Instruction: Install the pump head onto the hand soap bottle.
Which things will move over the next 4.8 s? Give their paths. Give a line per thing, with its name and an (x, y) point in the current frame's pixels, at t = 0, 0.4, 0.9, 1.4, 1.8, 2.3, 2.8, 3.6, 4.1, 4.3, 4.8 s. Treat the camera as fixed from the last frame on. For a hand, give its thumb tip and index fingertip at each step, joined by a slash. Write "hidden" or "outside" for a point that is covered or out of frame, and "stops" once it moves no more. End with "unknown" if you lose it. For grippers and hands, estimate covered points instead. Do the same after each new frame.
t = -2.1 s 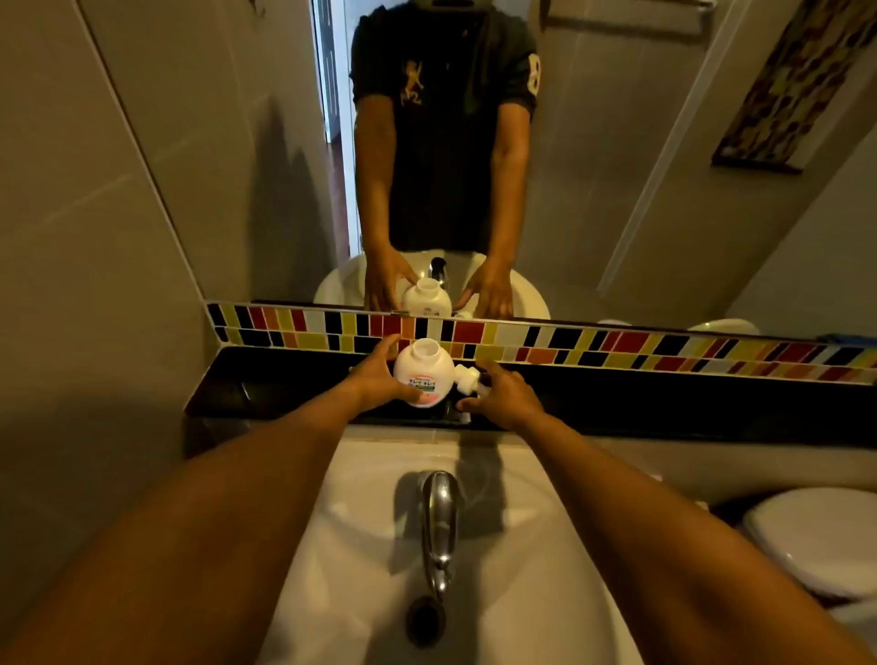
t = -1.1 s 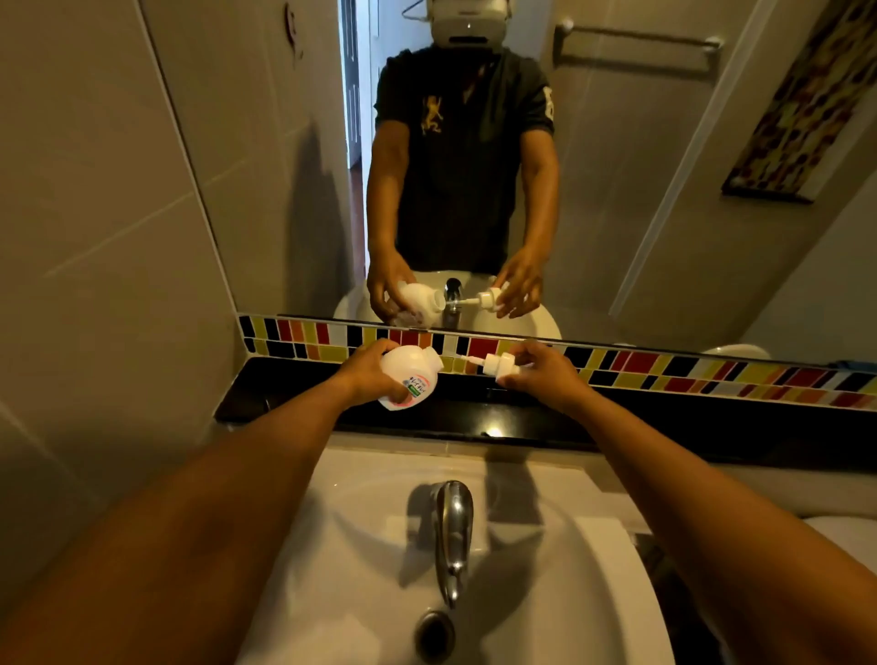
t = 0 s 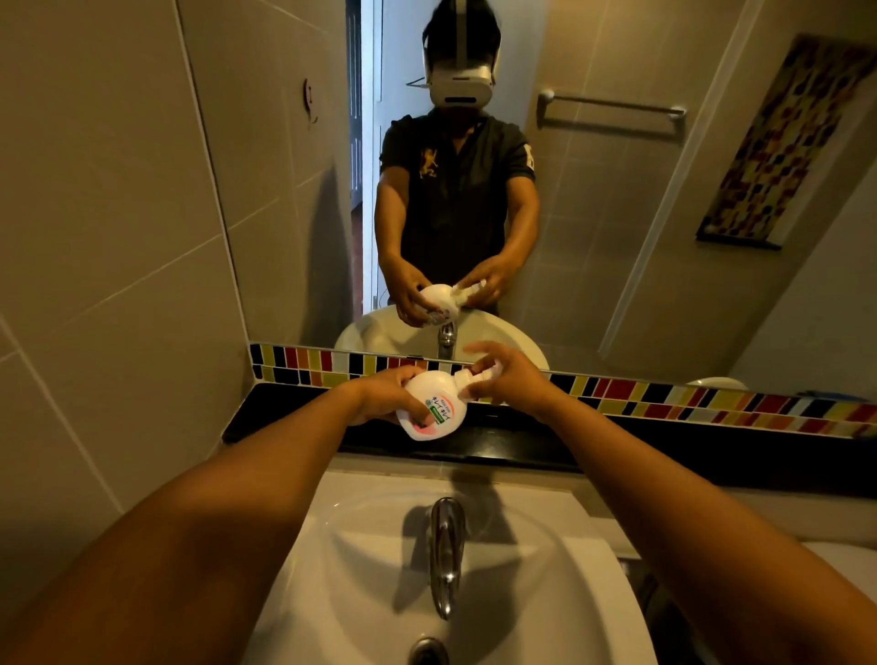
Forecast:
white pump head: (476, 377) (478, 361) (483, 360) (485, 352) (485, 350) (480, 346) (481, 350) stops
left hand: (430, 421)/(433, 387) (434, 411)/(437, 389) (439, 411)/(444, 394) stops
right hand: (463, 392)/(465, 348) (464, 371)/(478, 344) (463, 354)/(477, 358) (471, 367)/(463, 365) (469, 361)/(467, 367) (473, 365)/(464, 361) (466, 361)/(463, 371) (465, 365)/(464, 378) (462, 356)/(463, 382) (465, 358)/(462, 367) (462, 357)/(465, 378)

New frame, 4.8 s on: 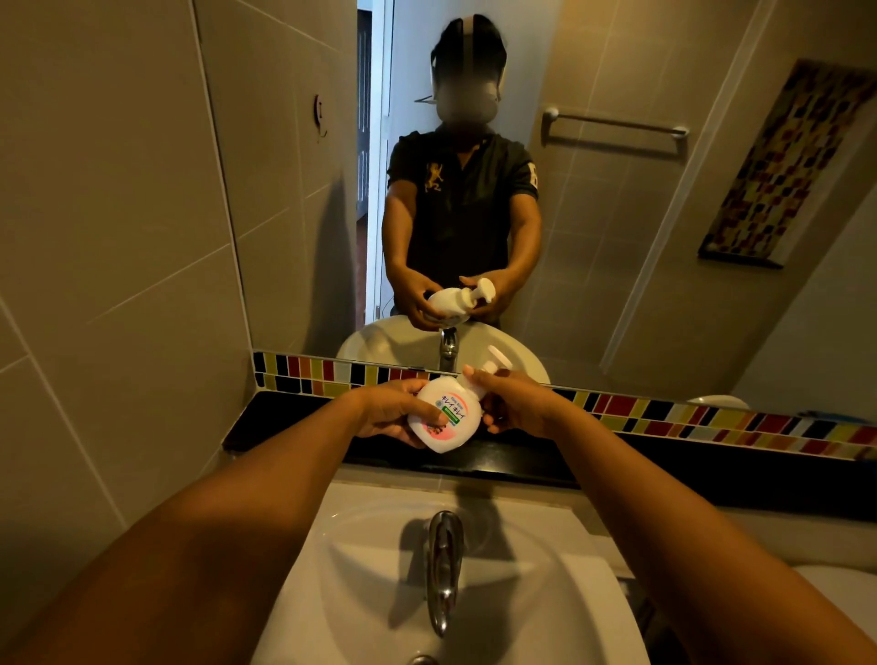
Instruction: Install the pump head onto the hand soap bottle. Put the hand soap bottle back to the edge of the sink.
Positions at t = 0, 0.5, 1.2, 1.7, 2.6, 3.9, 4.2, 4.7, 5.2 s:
white hand soap bottle: (445, 414) (450, 414) (450, 416) (457, 415) (474, 420) (455, 420) stops
white pump head: (488, 367) (492, 369) (494, 370) (500, 365) (514, 372) (458, 381) stops
left hand: (444, 422)/(446, 401) (451, 423)/(449, 400) (449, 422)/(451, 402) (458, 420)/(456, 401) (479, 426)/(469, 397) (457, 438)/(445, 404) stops
right hand: (463, 370)/(466, 391) (466, 371)/(467, 395) (468, 378)/(468, 391) (469, 371)/(474, 380) (482, 374)/(489, 376) (464, 439)/(467, 408) (464, 435)/(469, 407) (483, 406)/(477, 389) (475, 358)/(457, 363)

